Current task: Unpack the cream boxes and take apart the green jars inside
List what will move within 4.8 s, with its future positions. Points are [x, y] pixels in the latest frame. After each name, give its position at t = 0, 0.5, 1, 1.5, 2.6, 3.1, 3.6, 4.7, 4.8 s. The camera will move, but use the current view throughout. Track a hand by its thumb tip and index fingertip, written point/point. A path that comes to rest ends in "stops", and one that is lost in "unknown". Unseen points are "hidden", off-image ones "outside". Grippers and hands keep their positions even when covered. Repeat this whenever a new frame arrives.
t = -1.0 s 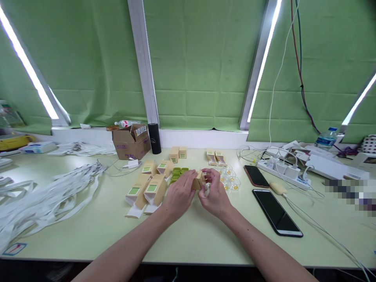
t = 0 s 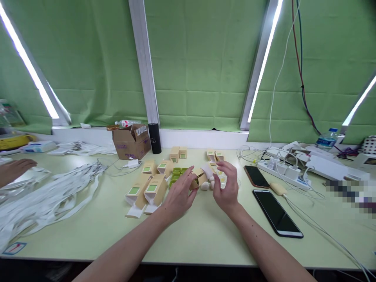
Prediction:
cream cardboard box: [200, 178] [199, 179] [194, 177] [193, 177] [194, 177] [194, 176] [194, 174] [191, 173] [190, 172]
green jar lid with gold ring: hidden [197, 180] [194, 176] [194, 176] [201, 177] [208, 175] [204, 189] stops
clear jar body: hidden hidden hidden hidden hidden [203, 179] [205, 195] stops
left hand: [194, 188]/[198, 178] [195, 188]/[195, 169] [193, 184]/[189, 165] [190, 185]/[191, 166] [188, 184]/[195, 169] [188, 183]/[193, 167] [186, 181]/[194, 166] [184, 180]/[191, 165] [183, 180]/[188, 164]
right hand: [217, 176]/[217, 170] [216, 179]/[204, 173] [211, 180]/[206, 176] [207, 182]/[203, 175] [207, 174]/[206, 175] [214, 170]/[214, 174] [201, 179]/[198, 186] [201, 178]/[193, 180] [203, 177]/[196, 178]

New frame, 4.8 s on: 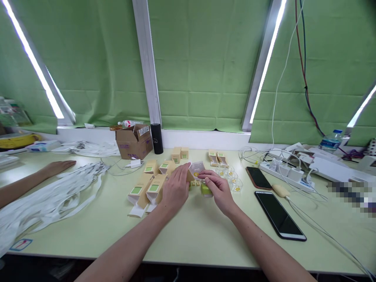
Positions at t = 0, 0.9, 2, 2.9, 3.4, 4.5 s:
cream cardboard box: [192, 172] [181, 166] [182, 167] [184, 167] [186, 169] [203, 170]
green jar lid with gold ring: [206, 189] [203, 205] [208, 201] [200, 196] stops
clear jar body: [207, 195] hidden [199, 200] [199, 203] [199, 207] [200, 206]
left hand: [184, 181]/[190, 164] [182, 174]/[176, 157] [184, 174]/[177, 157] [189, 175]/[178, 157] [187, 171]/[181, 160] [193, 175]/[195, 164]
right hand: [205, 177]/[198, 178] [202, 197]/[196, 205] [203, 194]/[201, 201] [199, 189]/[193, 194] [199, 195]/[195, 198] [207, 173]/[203, 175]

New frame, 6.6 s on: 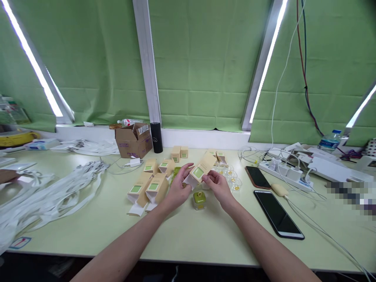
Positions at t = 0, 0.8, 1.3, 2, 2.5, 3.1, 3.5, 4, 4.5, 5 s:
cream cardboard box: [201, 170] [208, 164] [209, 164] [211, 164] [214, 165] [205, 171] [200, 165] [202, 182] [193, 164] [192, 145]
left hand: [193, 185]/[193, 166] [187, 185]/[203, 173] [189, 182]/[200, 173] [196, 182]/[199, 168] [190, 175]/[191, 167] [192, 174]/[193, 174] [193, 176]/[191, 172] [183, 176]/[189, 179] [184, 169]/[184, 167] [192, 150]/[189, 154]
right hand: [202, 175]/[201, 174] [209, 170]/[206, 173] [210, 169]/[209, 173] [210, 169]/[208, 173] [215, 167]/[214, 166] [207, 173]/[207, 170] [205, 177]/[206, 176] [206, 181]/[208, 166] [207, 179]/[204, 175] [204, 182]/[201, 180]

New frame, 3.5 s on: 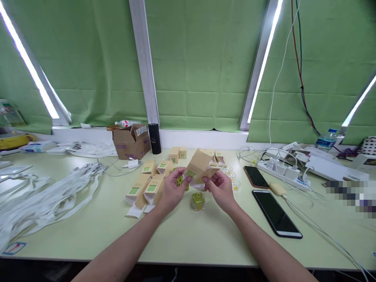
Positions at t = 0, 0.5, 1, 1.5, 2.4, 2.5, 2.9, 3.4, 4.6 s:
cream cardboard box: [198, 166] [200, 183] [192, 165] [191, 145] [197, 157] [197, 157] [199, 156] hidden [202, 157]
green jar lid with gold ring: [198, 199] [198, 199] [198, 199] [198, 199] [198, 199] [198, 199] [198, 199] [198, 199] [195, 182]
clear jar body: [198, 207] [198, 207] [198, 207] [198, 207] [198, 207] [198, 207] [198, 207] [198, 207] [196, 190]
left hand: [191, 177]/[190, 173] [181, 177]/[188, 180] [182, 170]/[183, 168] [190, 150]/[187, 154] [200, 167]/[200, 164] [201, 167]/[201, 164] [206, 164]/[204, 161] unknown
right hand: [204, 178]/[205, 176] [204, 181]/[207, 167] [205, 179]/[203, 176] [203, 183]/[199, 180] [202, 183]/[198, 181] [202, 183]/[198, 181] [201, 184]/[197, 182] [202, 183]/[198, 181] [207, 177]/[206, 174]

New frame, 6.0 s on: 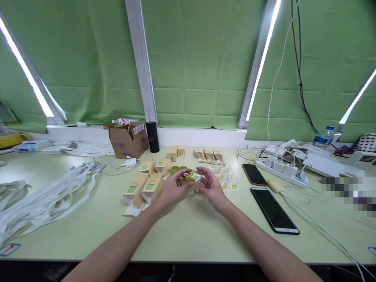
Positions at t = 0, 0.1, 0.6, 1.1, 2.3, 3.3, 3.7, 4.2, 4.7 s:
green jar lid with gold ring: [192, 177] [193, 178] [193, 181] [193, 179] [178, 168] stops
clear jar body: [198, 181] [199, 180] [199, 179] [198, 180] [197, 178] [205, 173] [221, 164] [235, 187] [236, 189]
left hand: [194, 182]/[191, 172] [194, 184]/[192, 172] [189, 184]/[192, 179] [188, 179]/[191, 176] [176, 165]/[174, 169] stops
right hand: [195, 189]/[198, 170] [196, 189]/[199, 170] [194, 190]/[198, 171] [193, 188]/[193, 173] [196, 187]/[198, 173] [213, 167]/[205, 166] [223, 167]/[224, 160] [242, 192]/[236, 182] [245, 194]/[237, 182]

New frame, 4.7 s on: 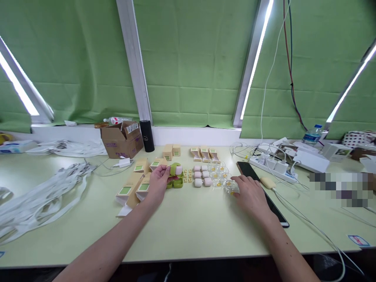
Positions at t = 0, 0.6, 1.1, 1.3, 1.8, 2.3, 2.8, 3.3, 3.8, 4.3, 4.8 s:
green jar lid with gold ring: [175, 169] [176, 172] [183, 177] [188, 174] [188, 174] [188, 175] [187, 176] [187, 176] [186, 176] [188, 175] [190, 174]
white inner jar cup: [179, 170] [179, 172] [188, 177] [192, 174] [192, 174] [192, 175] [192, 176] [192, 177] [190, 176] [193, 175] [195, 175]
left hand: [173, 166]/[169, 170] [175, 170]/[172, 174] [184, 173]/[182, 179] [186, 169]/[186, 167] [190, 175]/[190, 169] [190, 177]/[190, 170] [189, 177]/[190, 170] [187, 177]/[190, 171] [185, 177]/[190, 172] [191, 180]/[192, 171] [193, 178]/[191, 170]
right hand: [239, 191]/[231, 180] [191, 181]/[182, 165] [188, 183]/[185, 171] [191, 180]/[190, 169] [191, 180]/[193, 167] [193, 180]/[190, 171] [193, 180]/[188, 171] [193, 181]/[187, 171] [193, 180]/[187, 171] [195, 179]/[191, 171] [195, 177]/[193, 172]

